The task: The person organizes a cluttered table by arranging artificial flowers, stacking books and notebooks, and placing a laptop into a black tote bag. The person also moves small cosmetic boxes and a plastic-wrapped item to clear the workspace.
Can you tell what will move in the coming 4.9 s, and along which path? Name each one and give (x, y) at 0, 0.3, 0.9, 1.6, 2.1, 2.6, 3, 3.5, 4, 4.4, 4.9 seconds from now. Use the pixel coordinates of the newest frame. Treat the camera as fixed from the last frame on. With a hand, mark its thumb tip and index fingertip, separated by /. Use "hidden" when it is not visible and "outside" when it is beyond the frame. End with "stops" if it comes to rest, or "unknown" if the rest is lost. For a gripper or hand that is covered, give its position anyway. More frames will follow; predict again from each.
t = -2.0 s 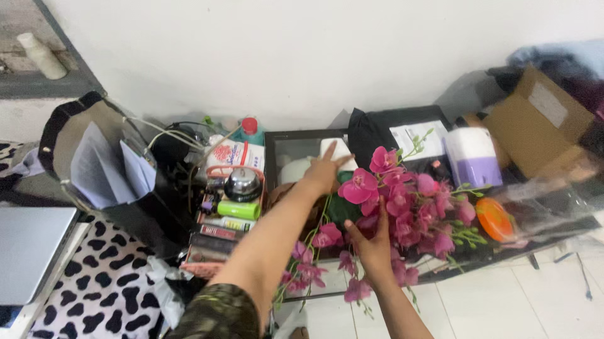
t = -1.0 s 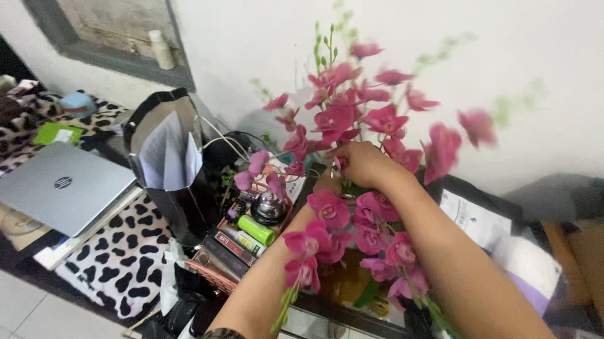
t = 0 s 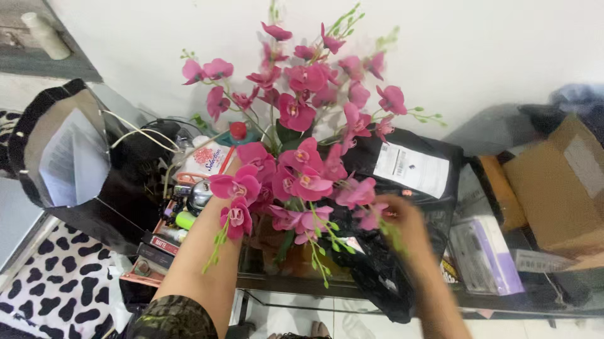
pink artificial orchid arrangement: (297, 141) (297, 144) (311, 136) (307, 109) (283, 107) (283, 120) (282, 69) (287, 116) (249, 171) (245, 166) (245, 166)
left hand: (274, 148)/(277, 147) (275, 149)/(276, 150) (286, 136)/(287, 137) (263, 144)/(263, 144) (254, 132)/(253, 133) (243, 130)/(240, 132) (267, 99)/(264, 100) (264, 136)/(254, 142) (180, 233)/(177, 200) outside outside
right hand: (376, 213)/(371, 198) (320, 215)/(330, 187) (327, 195)/(331, 181) (324, 191)/(328, 186) (294, 183)/(298, 172) (333, 129)/(312, 130) (315, 63)/(300, 62) (381, 100)/(370, 101) (228, 239)/(242, 190) outside outside

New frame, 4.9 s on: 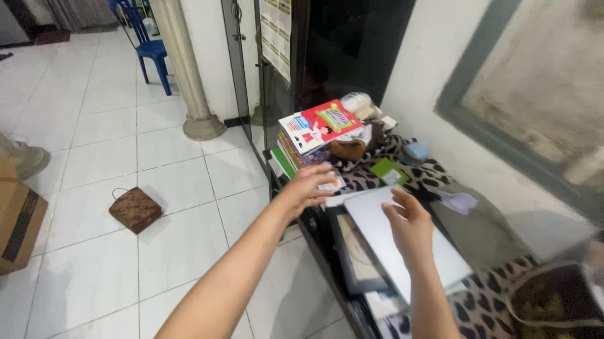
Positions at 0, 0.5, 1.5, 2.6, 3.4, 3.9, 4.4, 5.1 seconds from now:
brown plastic-wrapped parcel with white label: (350, 145) (356, 132) (404, 155) (504, 337) (501, 308) (498, 289) stops
dark brown cloth: (374, 134) (374, 134) (374, 134) (374, 134) (374, 134) (411, 133) (456, 214) hidden
clear plastic bag with white and green contents: (359, 105) (359, 105) (359, 105) (359, 105) (359, 105) (359, 105) (362, 103) (389, 87)
left hand: (331, 177)/(331, 169) (332, 114)/(334, 114) (403, 128)/(404, 137) (526, 316)/(536, 300) (358, 124)/(368, 107) (360, 128)/(376, 116) (380, 112)/(382, 90) (375, 88)/(383, 69)
right hand: (385, 207)/(394, 192) (344, 138)/(364, 125) (397, 166)/(401, 164) outside (373, 131)/(374, 113) (431, 130)/(433, 114) (472, 182)/(491, 180) (381, 97)/(395, 98)

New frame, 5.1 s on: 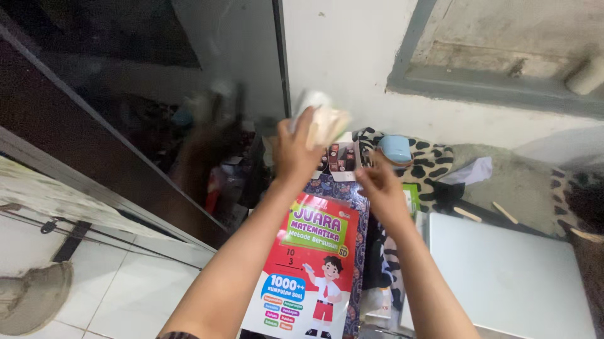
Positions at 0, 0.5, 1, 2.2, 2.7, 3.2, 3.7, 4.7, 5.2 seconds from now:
clear plastic bag with white and green contents: (319, 118) (412, 218) (416, 211) stops
small open white cosmetic box: (342, 157) (342, 157) (338, 160) outside (602, 218) outside (591, 230) stops
small open white cosmetic box: (319, 162) (319, 162) (316, 155) (601, 195) (573, 198) (564, 195) stops
left hand: (324, 152)/(311, 114) (371, 165)/(359, 145) (302, 153)/(300, 143) (551, 175)/(551, 166) (539, 194)/(540, 177) (516, 182)/(507, 168) (300, 243)/(304, 226) (268, 325)/(258, 303) (262, 318)/(254, 296)
right hand: (359, 175)/(371, 155) (431, 202)/(459, 189) (347, 161)/(351, 160) outside outside (592, 221)/outside (392, 279)/(380, 260) outside/(346, 325) (329, 338)/(338, 329)

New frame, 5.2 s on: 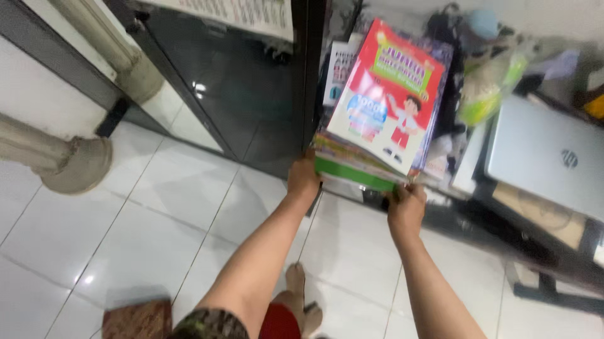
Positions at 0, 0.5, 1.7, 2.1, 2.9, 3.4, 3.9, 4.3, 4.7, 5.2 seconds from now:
red Juara Matematika book: (387, 96) (387, 96) (401, 59) (501, 30) (493, 67) (492, 69) (506, 66) (514, 63) (514, 64) (522, 58)
stack of small books with white Memahami Arti Bacaan Shalat cover: (340, 73) (340, 73) (340, 73) (375, 57) (378, 55) (387, 48) (379, 65) (392, 56) stops
left hand: (319, 172)/(313, 151) (316, 156)/(312, 145) (381, 72)/(370, 61) outside/(385, 28) (370, 45)/(359, 55) (390, 57)/(362, 64) (389, 67)/(377, 70) (407, 66)/(392, 61) (410, 57)/(378, 47) (399, 64)/(374, 49)
right hand: (387, 189)/(396, 184) (384, 178)/(389, 176) (428, 86)/(417, 106) (521, 39)/(516, 29) (502, 80)/(500, 70) (502, 84)/(501, 76) (509, 77)/(510, 66) stops

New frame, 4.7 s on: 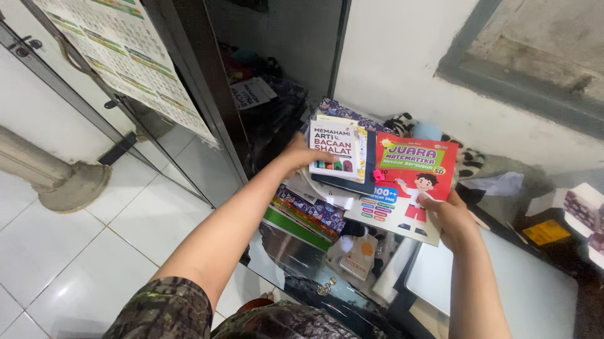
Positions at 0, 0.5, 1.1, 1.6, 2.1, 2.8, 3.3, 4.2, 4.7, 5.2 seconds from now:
red Juara Matematika book: (406, 186) (408, 185) (396, 190) (361, 196) (312, 226) stops
stack of small books with white Memahami Arti Bacaan Shalat cover: (337, 152) (330, 153) (328, 160) (329, 154) (331, 153) (320, 175) (326, 174) (331, 150) (337, 162) (328, 174)
left hand: (333, 158)/(317, 142) (316, 165)/(309, 145) (321, 159)/(304, 152) (321, 169)/(311, 155) (314, 173)/(298, 162) (329, 169)/(281, 163) (314, 140)/(306, 143) (326, 144)/(294, 123) (324, 173)/(297, 137) (321, 173)/(283, 163)
right hand: (421, 196)/(427, 184) (420, 193)/(426, 181) (411, 197)/(416, 179) (375, 207)/(378, 194) (386, 121)/(396, 132) (346, 135)/(374, 149) (351, 144)/(350, 138) (344, 153)/(361, 136) (329, 178)/(359, 152) (324, 180)/(364, 179)

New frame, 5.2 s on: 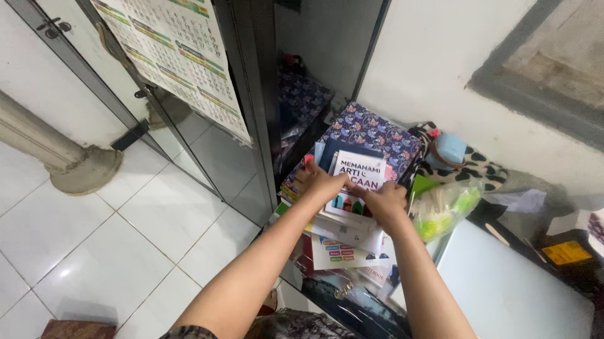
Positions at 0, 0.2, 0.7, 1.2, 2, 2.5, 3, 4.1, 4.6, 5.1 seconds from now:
red Juara Matematika book: (351, 247) (347, 250) (381, 169) (385, 113) (459, 125) (516, 267) (505, 248) stops
stack of small books with white Memahami Arti Bacaan Shalat cover: (357, 184) (362, 190) (390, 190) (358, 178) (420, 204) (508, 317) (502, 308) stops
stack of purple floral batik notebooks: (368, 141) (368, 141) (368, 141) (368, 141) (368, 141) (368, 141) (368, 141) (362, 173) (353, 174) (346, 194)
left hand: (348, 181)/(308, 168) (356, 193)/(308, 177) (369, 192)/(328, 143) (350, 181)/(318, 109) (397, 215)/(363, 150) (497, 312)/(446, 253) (388, 178)/(378, 166) (331, 184)/(308, 194) (325, 179)/(302, 184) (318, 195)/(322, 209)
right hand: (349, 189)/(389, 190) (362, 195)/(386, 205) (382, 204)/(399, 179) (351, 189)/(393, 154) (406, 224)/(435, 206) (511, 328)/(508, 320) (400, 269)/(389, 250) (385, 192)/(399, 209) (372, 205)/(381, 225) (386, 208)/(369, 216)

